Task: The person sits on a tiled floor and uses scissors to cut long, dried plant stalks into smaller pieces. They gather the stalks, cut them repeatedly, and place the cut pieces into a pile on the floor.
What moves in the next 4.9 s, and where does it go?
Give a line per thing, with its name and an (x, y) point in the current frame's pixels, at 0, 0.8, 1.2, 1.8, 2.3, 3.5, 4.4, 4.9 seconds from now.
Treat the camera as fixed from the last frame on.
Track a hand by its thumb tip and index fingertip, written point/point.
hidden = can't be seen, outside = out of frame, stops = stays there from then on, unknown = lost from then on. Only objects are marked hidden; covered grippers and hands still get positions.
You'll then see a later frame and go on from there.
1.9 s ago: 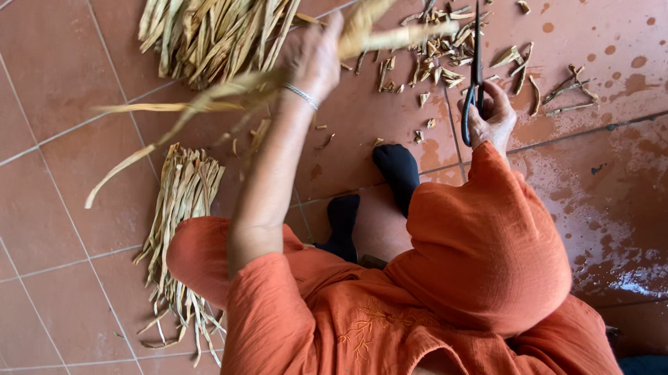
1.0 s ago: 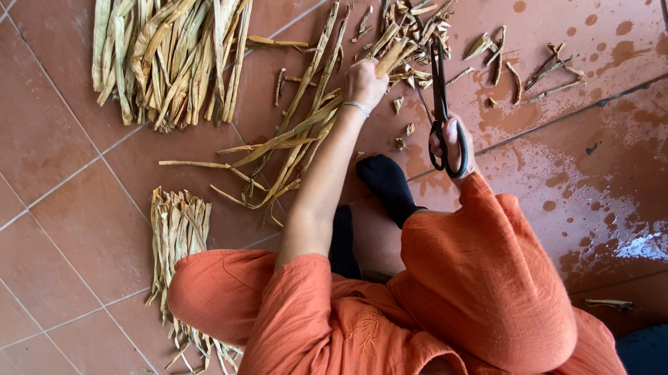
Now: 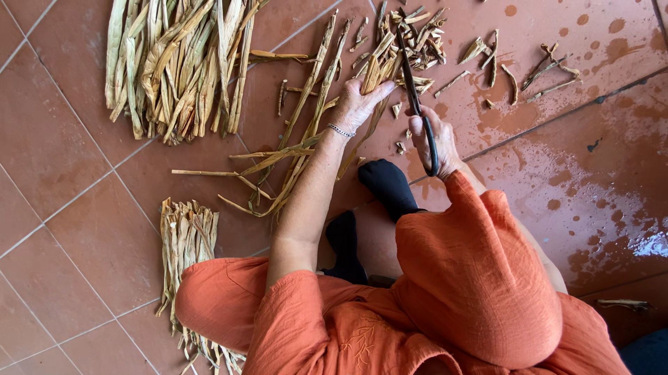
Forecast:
black-handled scissors: (416, 109) (430, 107) (423, 105) (432, 104) (427, 104) (425, 103) (402, 103) (404, 106)
small bunch of dried stalks: (334, 123) (341, 115) (336, 114) (336, 120) (332, 112) (325, 129) stops
left hand: (390, 85)/(387, 82) (394, 75)/(385, 70) (390, 84)/(390, 82) (366, 78)/(368, 73) (372, 66)/(364, 59) (367, 88)/(364, 90) (367, 87)/(356, 76) (365, 91)/(360, 83)
right hand: (413, 116)/(411, 113) (433, 120)/(430, 108) (424, 117)/(422, 104) (431, 108)/(421, 113) (431, 113)/(419, 117) (426, 106)/(416, 114) (404, 113)/(399, 103) (405, 113)/(397, 121)

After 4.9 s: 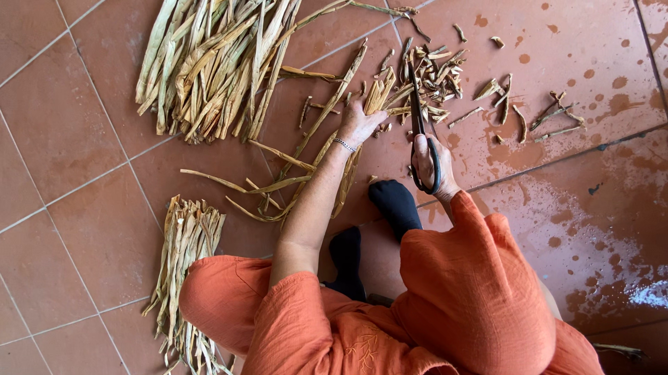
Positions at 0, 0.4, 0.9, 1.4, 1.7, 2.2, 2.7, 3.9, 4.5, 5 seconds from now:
black-handled scissors: (420, 130) (419, 134) (421, 132) (443, 124) (462, 118) (433, 137) (409, 136) (464, 121) (428, 147) (419, 122)
small bunch of dried stalks: (338, 143) (340, 143) (342, 142) (340, 144) (325, 128) (320, 123) (334, 142) (343, 138) (355, 133) (336, 129)
left hand: (384, 113)/(380, 106) (387, 111)/(383, 110) (392, 111)/(390, 114) (388, 115)/(386, 116) (351, 85)/(339, 84) (353, 80)/(345, 76) (366, 105)/(361, 104) (387, 106)/(381, 101) (384, 102)/(380, 101) (364, 91)/(359, 87)
right hand: (421, 137)/(411, 143) (424, 141)/(412, 139) (422, 138)/(411, 143) (455, 121)/(429, 129) (472, 119)/(446, 125) (436, 142)/(423, 147) (408, 149)/(412, 131) (471, 121)/(450, 126) (431, 154)/(423, 142) (413, 128)/(413, 124)

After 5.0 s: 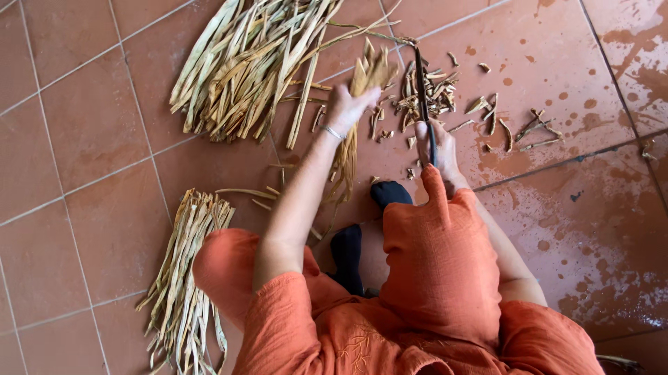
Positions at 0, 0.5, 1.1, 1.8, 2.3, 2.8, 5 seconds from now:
black-handled scissors: (425, 115) (415, 135) stops
small bunch of dried stalks: (352, 120) (340, 111) (323, 98) (343, 103) (313, 101) (308, 78) (187, 240)
right hand: (419, 123)/(417, 124) (412, 152)/(427, 139) (373, 114)/(383, 90) (308, 95)/(305, 62) (338, 57)/(346, 44) (358, 52)/(365, 44) (386, 122)/(391, 108)

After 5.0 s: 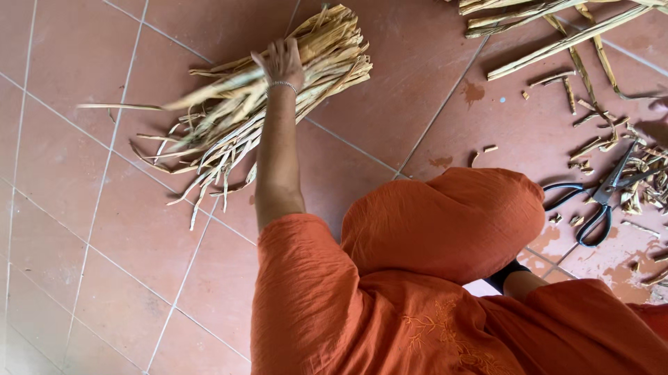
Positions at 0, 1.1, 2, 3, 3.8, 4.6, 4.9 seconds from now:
large bundle of long dried stalks: (543, 16) (543, 16) outside outside outside outside outside
left hand: (291, 63)/(290, 36) (469, 2)/outside outside (524, 78)/(512, 64) (567, 179)/(596, 122) (514, 135)/(594, 45) (503, 122)/(573, 59)
right hand: (570, 154)/(585, 144) (497, 97)/(502, 89) (501, 87)/(569, 81) (562, 60)/(550, 46) (593, 72)/(646, 6) (532, 228)/(560, 223) (533, 228)/(573, 216)

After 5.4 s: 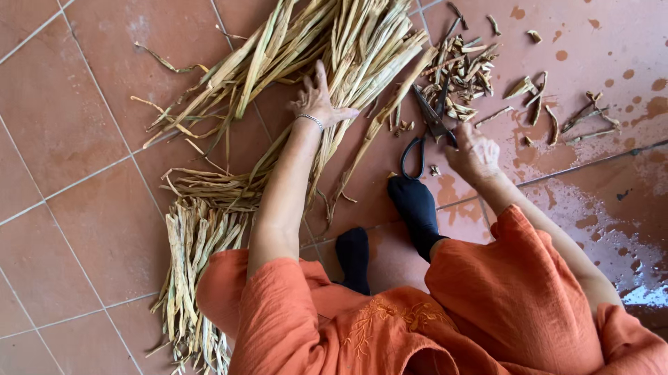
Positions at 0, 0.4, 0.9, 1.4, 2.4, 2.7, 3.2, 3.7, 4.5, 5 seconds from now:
black-handled scissors: (435, 127) (441, 127) (453, 118) (460, 105) (452, 99) (463, 96) (447, 105) (451, 101) (478, 101) (458, 104)
small bunch of dried stalks: hidden hidden (374, 76) (387, 86) (367, 84) (353, 64) (358, 81) (369, 90) (338, 59) (376, 69)
left hand: (355, 114)/(315, 58) (415, 91)/(404, 87) (384, 67)/(386, 56) (397, 62)/(398, 48) (371, 59)/(382, 62) (372, 50)/(366, 53) (376, 70)/(372, 82) (381, 91)/(378, 87) (357, 45)/(352, 44) (384, 67)/(376, 74)
right hand: (444, 149)/(460, 134) (451, 141)/(461, 126) (448, 156)/(467, 110) (459, 116)/(448, 104) (448, 101)/(444, 107) (458, 102)/(454, 102) (447, 112)/(446, 98) (449, 104)/(442, 105) (486, 100)/(463, 111) (462, 107)/(448, 108)

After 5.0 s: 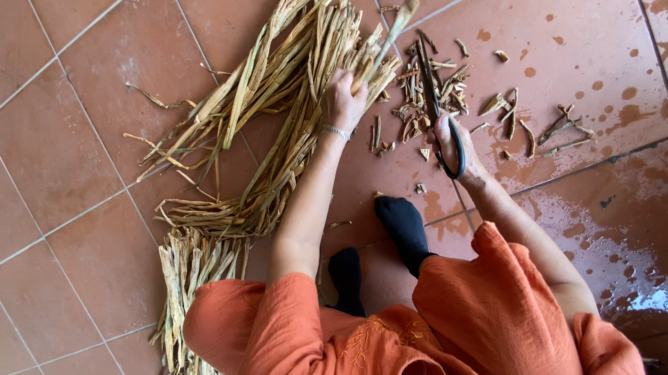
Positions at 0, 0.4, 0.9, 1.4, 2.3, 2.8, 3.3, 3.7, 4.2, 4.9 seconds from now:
black-handled scissors: (438, 115) (438, 105) (421, 126) (439, 112) (411, 133) (409, 131) (420, 128) (414, 131) (408, 125) (421, 123)
small bunch of dried stalks: (357, 85) (370, 119) (372, 103) (348, 106) (350, 108) (358, 114) (336, 89) (340, 100) (350, 111) (296, 97)
left hand: (365, 82)/(358, 90) (381, 119)/(372, 120) (393, 91)/(394, 101) (363, 96)/(362, 101) (373, 98)/(370, 97) (381, 106)/(376, 108) (355, 82)/(345, 81) (358, 85)/(355, 89) (375, 106)/(374, 103) (305, 75)/(298, 78)
right hand: (441, 117)/(429, 119) (435, 110)/(431, 109) (413, 133)/(419, 126) (440, 117)/(431, 123) (412, 141)/(411, 128) (410, 134)/(404, 138) (420, 131)/(415, 142) (413, 137)/(414, 125) (408, 133)/(407, 127) (424, 126)/(413, 136)

